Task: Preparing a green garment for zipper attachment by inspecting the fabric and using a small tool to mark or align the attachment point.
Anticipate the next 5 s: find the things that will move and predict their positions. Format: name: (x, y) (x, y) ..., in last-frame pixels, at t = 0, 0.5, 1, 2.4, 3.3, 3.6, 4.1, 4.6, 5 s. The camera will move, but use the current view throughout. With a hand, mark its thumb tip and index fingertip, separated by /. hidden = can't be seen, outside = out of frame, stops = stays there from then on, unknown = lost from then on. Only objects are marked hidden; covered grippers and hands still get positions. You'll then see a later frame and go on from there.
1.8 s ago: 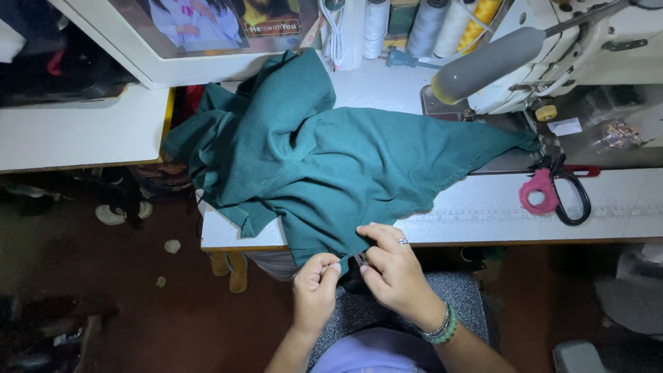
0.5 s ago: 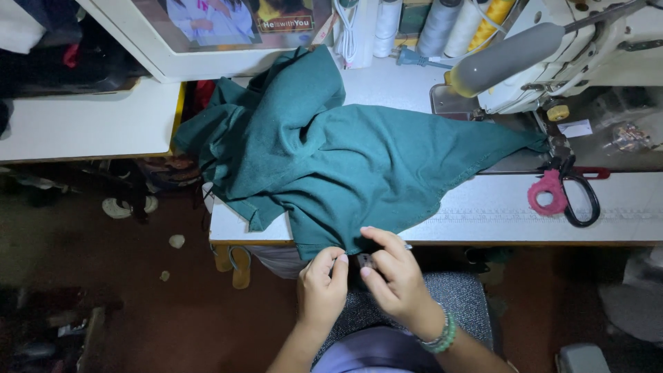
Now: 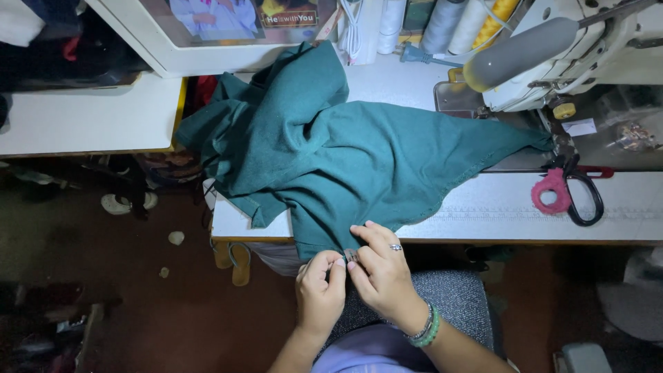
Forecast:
green garment: (327, 149) (326, 150) (326, 149) (309, 155) (344, 160) (348, 160) (367, 156) (342, 154) (341, 143)
razor blade: (351, 256) (350, 261) (347, 266) hidden (494, 179) (491, 171) (490, 161) (490, 165) (459, 145)
left hand: (338, 262)/(342, 264) (328, 265)/(333, 269) (320, 268)/(326, 271) (304, 224)/(271, 202) (299, 116)/(287, 97) (349, 96)/(316, 57) (362, 98)/(359, 102) (431, 186)/(431, 179) (401, 145)/(401, 140)
right hand: (352, 260)/(360, 265) (353, 266)/(366, 273) (351, 274)/(367, 279) (332, 220)/(349, 229) (488, 185)/(486, 189) (485, 177)/(486, 182) (481, 166)/(480, 173) (485, 172)/(480, 175) (451, 150)/(458, 159)

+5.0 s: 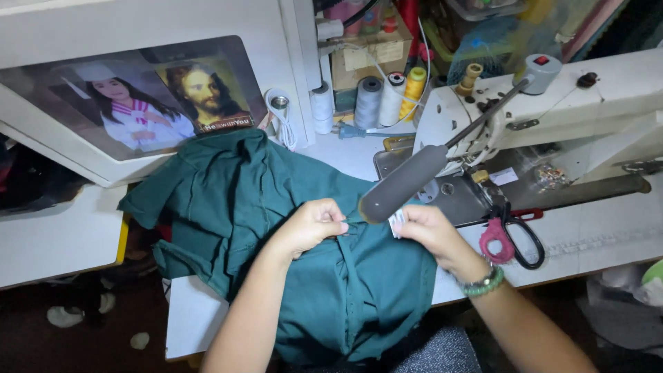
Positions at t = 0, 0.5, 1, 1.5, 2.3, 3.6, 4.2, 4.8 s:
green garment: (288, 236) (287, 229) stops
razor blade: (397, 221) (388, 197) (365, 216) (382, 192) (382, 179) (375, 184) (374, 181) (380, 193)
left hand: (345, 227)/(346, 222) (346, 228)/(346, 218) (345, 229)/(350, 225) (354, 216)/(350, 214) (350, 212)/(332, 181) (351, 215)/(352, 191) (362, 215)/(364, 214) (349, 213)/(356, 205)
right hand: (390, 227)/(399, 234) (381, 202)/(389, 211) (362, 219)/(372, 224) (378, 202)/(361, 194) (372, 198)/(391, 205) (415, 259)/(426, 263) (418, 275)/(429, 277) (421, 293)/(430, 293)

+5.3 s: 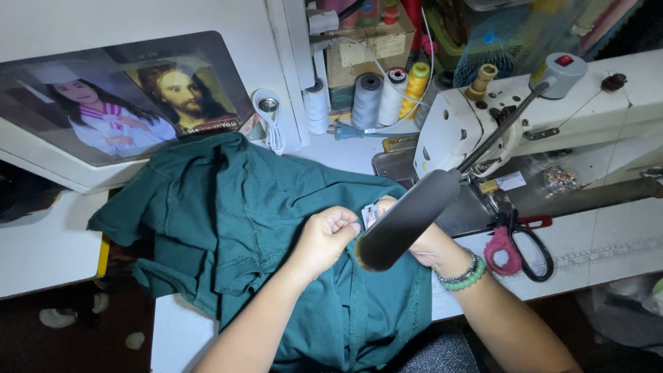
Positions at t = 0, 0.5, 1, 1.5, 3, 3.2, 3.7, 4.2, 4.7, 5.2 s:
razor blade: (370, 216) (375, 222) (373, 219) (369, 219) (372, 220) (367, 223) (367, 229) (377, 216) (363, 231) (362, 229)
left hand: (355, 228)/(360, 221) (354, 229)/(360, 222) (354, 230)/(360, 222) (353, 232)/(360, 226) (340, 241)/(347, 240) (340, 244)/(346, 243) (337, 246)/(343, 247) (350, 236)/(353, 235) (352, 239)/(355, 239) (348, 242)/(352, 241)
right hand: (379, 227)/(388, 227) (369, 230)/(377, 230) (356, 227)/(365, 226) (358, 226)/(360, 216) (370, 224)/(371, 204) (367, 228)/(369, 207) (367, 234)/(369, 212) (370, 233)/(375, 226) (365, 238)/(356, 213) (362, 233)/(364, 233)

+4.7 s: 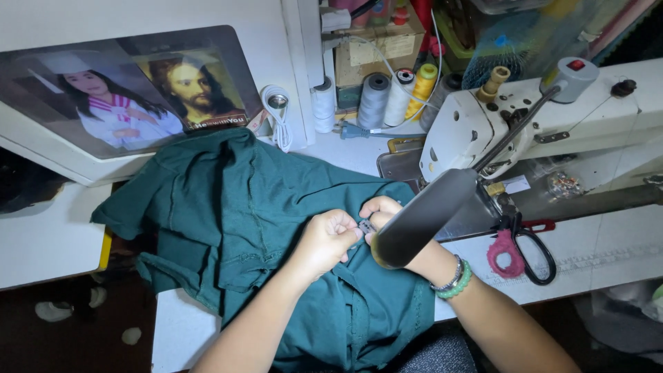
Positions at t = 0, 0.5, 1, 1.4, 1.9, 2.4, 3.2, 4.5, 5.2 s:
razor blade: (366, 227) (365, 225) (372, 224) (365, 224) (374, 221) (365, 223) (364, 222) (373, 211) (361, 217)
left hand: (355, 235)/(358, 234) (352, 238)/(355, 236) (348, 241)/(353, 240) (346, 243)/(351, 242) (343, 242)/(346, 239) (350, 227)/(354, 225) (348, 233)/(354, 233) (341, 229)/(347, 229) (347, 238)/(343, 236)
right hand: (368, 235)/(360, 209) (365, 229)/(368, 229) (374, 226)/(369, 219) (368, 228)/(363, 219) (376, 224)/(372, 209) (365, 228)/(362, 210) (364, 228)/(365, 207) (383, 213)/(393, 196) (357, 223)/(364, 225)

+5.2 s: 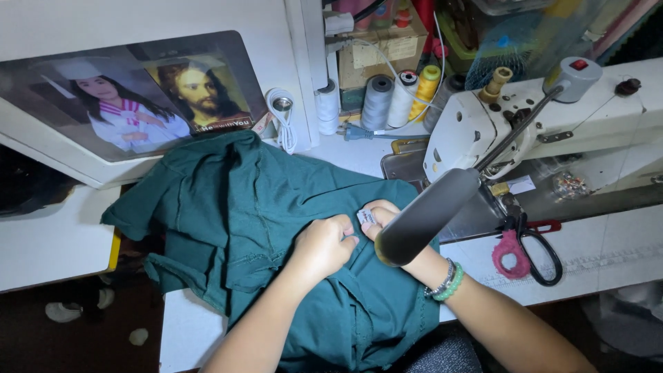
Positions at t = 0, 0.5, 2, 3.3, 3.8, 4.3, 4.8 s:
razor blade: (366, 218) (360, 230) (355, 238) (350, 241) (348, 248) (345, 242) (357, 229)
left hand: (352, 239)/(348, 236) (340, 238)/(344, 245) (320, 241)/(317, 250) (330, 247)/(332, 257) (324, 246)/(324, 256) (324, 247)/(324, 256) (309, 254)/(314, 262)
right hand: (362, 224)/(369, 225) (361, 235)/(371, 240) (358, 244)/(370, 251) (350, 249)/(363, 253) (351, 254)/(366, 258) (345, 250)/(359, 254) (354, 238)/(364, 246)

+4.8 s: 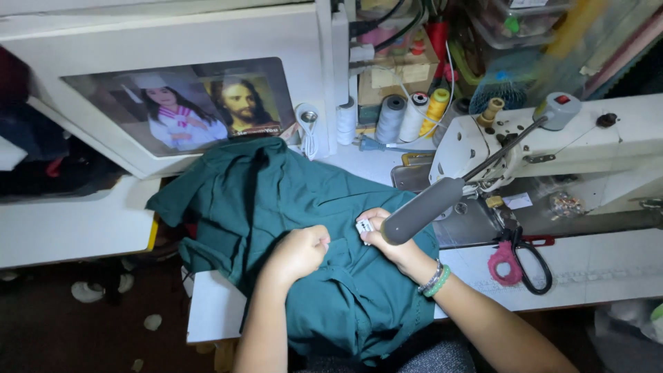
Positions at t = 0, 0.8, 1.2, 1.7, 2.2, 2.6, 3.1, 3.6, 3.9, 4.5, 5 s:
razor blade: (365, 227) (346, 237) (344, 237) (344, 236) (344, 241) (364, 224) (339, 241) (334, 242) (336, 239) (337, 239) (354, 234)
left hand: (321, 245)/(325, 252) (332, 242)/(333, 243) (331, 242)/(333, 243) (323, 243)/(328, 243) (313, 247)/(317, 248) (338, 251)/(328, 250) (321, 246)/(326, 244) (319, 245)/(323, 241) (310, 246)/(316, 245) (299, 245)/(303, 243) (301, 246)/(309, 254)
right hand: (361, 235)/(370, 243) (346, 244)/(358, 249) (344, 246)/(354, 251) (342, 246)/(352, 249) (344, 248)/(352, 251) (362, 226)/(361, 234) (339, 246)/(347, 257) (334, 248)/(344, 258) (335, 246)/(342, 255) (335, 247)/(343, 255) (349, 236)/(340, 224)

